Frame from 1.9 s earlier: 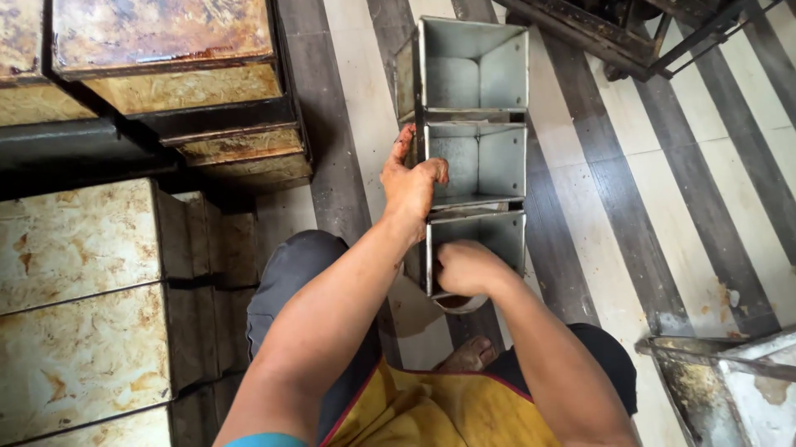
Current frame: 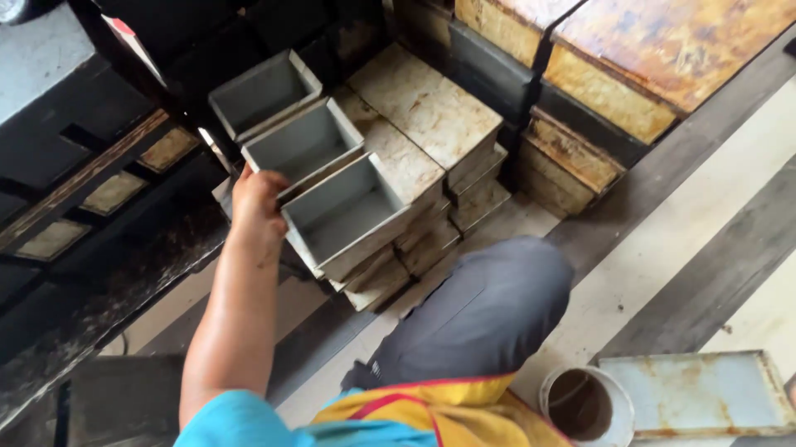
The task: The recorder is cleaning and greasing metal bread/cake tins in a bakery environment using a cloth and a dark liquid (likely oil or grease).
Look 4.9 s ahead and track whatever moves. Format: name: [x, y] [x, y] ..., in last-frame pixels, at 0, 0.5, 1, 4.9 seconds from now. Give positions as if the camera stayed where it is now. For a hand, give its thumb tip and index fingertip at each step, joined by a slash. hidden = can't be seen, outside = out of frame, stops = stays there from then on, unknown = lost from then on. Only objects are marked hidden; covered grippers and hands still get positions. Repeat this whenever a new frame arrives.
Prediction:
silver three-compartment bread tin: [305, 155] [274, 175] [336, 251] [336, 251]
left hand: [283, 179]/[274, 151] [241, 184]/[242, 177] [310, 173]/[293, 155] [379, 187]/[361, 167]

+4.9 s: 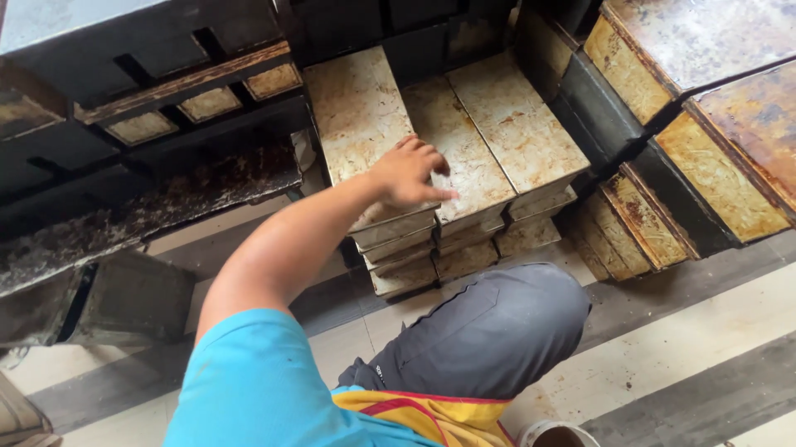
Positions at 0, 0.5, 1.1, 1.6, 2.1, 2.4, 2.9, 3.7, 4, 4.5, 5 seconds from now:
pale stained metal lid: [361, 130] [366, 187] [367, 144] [355, 171] stops
dark three-compartment bread tin with orange stain: [721, 176] [721, 176] [721, 176] [721, 176] [721, 176] outside outside outside outside outside outside
rusty golden-brown lid: [759, 124] [759, 124] [759, 124] [759, 124] outside outside outside outside stops
left hand: [453, 193]/[437, 169] [366, 69]/[361, 76] [440, 235]/[440, 198] outside outside outside [771, 118]/[759, 86] outside outside outside outside

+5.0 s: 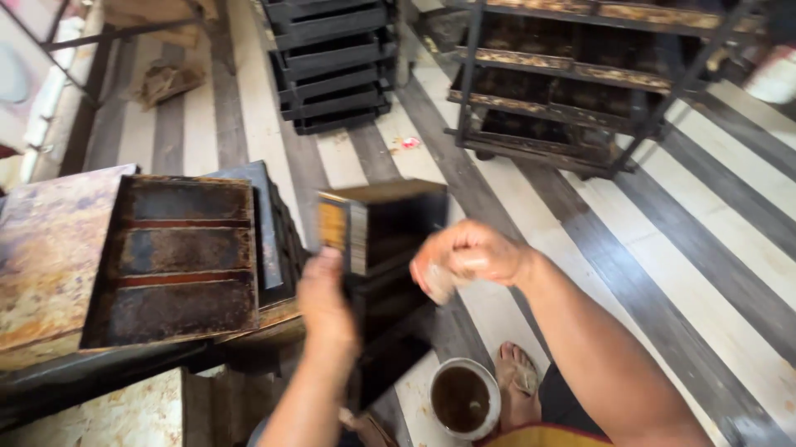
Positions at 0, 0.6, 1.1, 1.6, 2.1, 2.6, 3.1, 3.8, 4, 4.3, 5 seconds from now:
dark three-compartment bread tin with orange stain: [386, 279] [400, 261] [408, 271] [408, 283] [412, 286] [411, 284] [400, 265] [387, 244] [393, 252] [397, 250] [385, 272]
greasy beige cloth: [440, 281] hidden hidden hidden hidden hidden [451, 187] hidden hidden hidden hidden
left hand: [331, 253]/[340, 258] [404, 260]/[402, 275] [399, 265]/[397, 279] [423, 264]/[410, 265] [403, 246]/[399, 253] [372, 239]/[388, 258] [352, 240]/[358, 260] [336, 248]/[341, 279] [340, 253]/[347, 279] [333, 246]/[352, 268] [387, 257]/[398, 277]
right hand: [449, 280]/[425, 286] [415, 255]/[409, 247] [406, 227]/[411, 221] [447, 237]/[440, 233] [421, 240]/[403, 221] [418, 208]/[414, 210] [431, 226]/[429, 221] [395, 301]/[394, 297] [402, 276]/[397, 266] [413, 267]/[405, 263] [415, 312]/[405, 294]

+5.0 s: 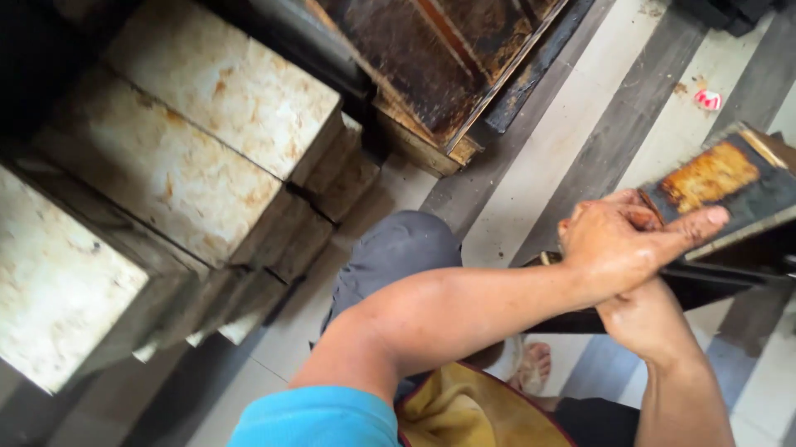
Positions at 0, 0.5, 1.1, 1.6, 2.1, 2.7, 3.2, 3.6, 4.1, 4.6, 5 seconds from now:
dark three-compartment bread tin with orange stain: [684, 236] [667, 238] [665, 228] [730, 166] [716, 162] [710, 157] [675, 161] [645, 155] [641, 152] [639, 161] [536, 203]
greasy beige cloth: hidden [636, 283] hidden hidden hidden [680, 255] [616, 249] [564, 245] [611, 230] [624, 231] [742, 219]
left hand: [719, 228]/[657, 243] [680, 162]/[647, 213] [673, 167]/[635, 199] [636, 186]/[649, 97] [646, 189]/[637, 114] [662, 193]/[637, 119] [622, 184]/[620, 113] [619, 143]/[616, 86] [614, 162]/[597, 99] [600, 161]/[605, 98] [526, 195]/[505, 167]
right hand: [595, 274]/[598, 249] [630, 298]/[617, 278] [625, 248]/[631, 256] [641, 255]/[642, 259] [602, 274]/[596, 264] [647, 269]/[643, 257] [563, 275]/[563, 257] [574, 241]/[572, 232] [595, 250]/[583, 216] [618, 275]/[612, 250] [747, 249]/[752, 244]

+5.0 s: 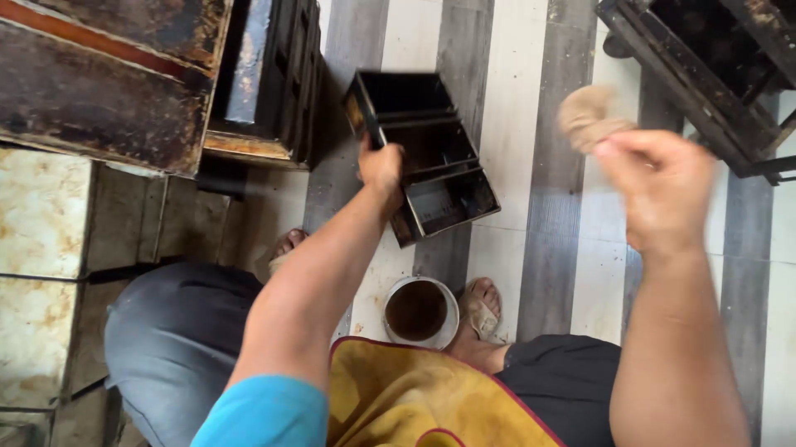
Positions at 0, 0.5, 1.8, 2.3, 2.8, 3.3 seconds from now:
dark three-compartment bread tin with orange stain: [420, 151] [412, 169] stops
rusty golden-brown lid: [106, 68] [106, 68] [456, 139] [445, 181] [444, 213] [430, 201]
greasy beige cloth: [591, 119] [638, 144] [444, 253] [712, 215] [667, 199] [642, 206]
left hand: [400, 151]/[371, 127] [314, 134]/[267, 129] [393, 191]/[395, 177] [445, 250]/[469, 234] [433, 221]/[424, 181] [410, 213]/[382, 181]
right hand: [604, 152]/[607, 144] [674, 162]/[692, 129] [486, 290]/[458, 268] [786, 191]/[757, 164] [726, 184]/[708, 165] [691, 166]/[654, 181]

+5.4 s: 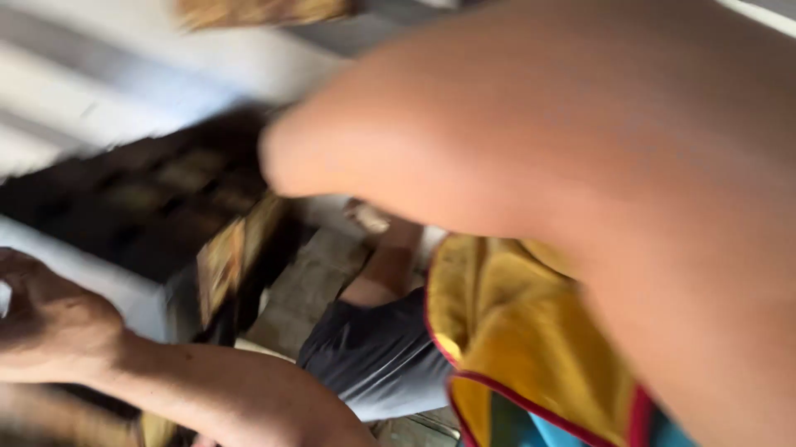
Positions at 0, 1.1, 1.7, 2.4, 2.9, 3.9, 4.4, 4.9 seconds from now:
dark three-compartment bread tin with yellowed sides: hidden [134, 377] outside outside outside outside outside [27, 320]
mottled pinkish metal lid: hidden [41, 414] outside outside outside [89, 386] stops
right hand: [469, 207]/[481, 206] [392, 149]/[392, 130] [270, 229]/[278, 211] [85, 418]/[40, 312] [60, 395]/[35, 348] [223, 204]/[217, 181] [506, 141]/[495, 147] [489, 78]/[483, 82]

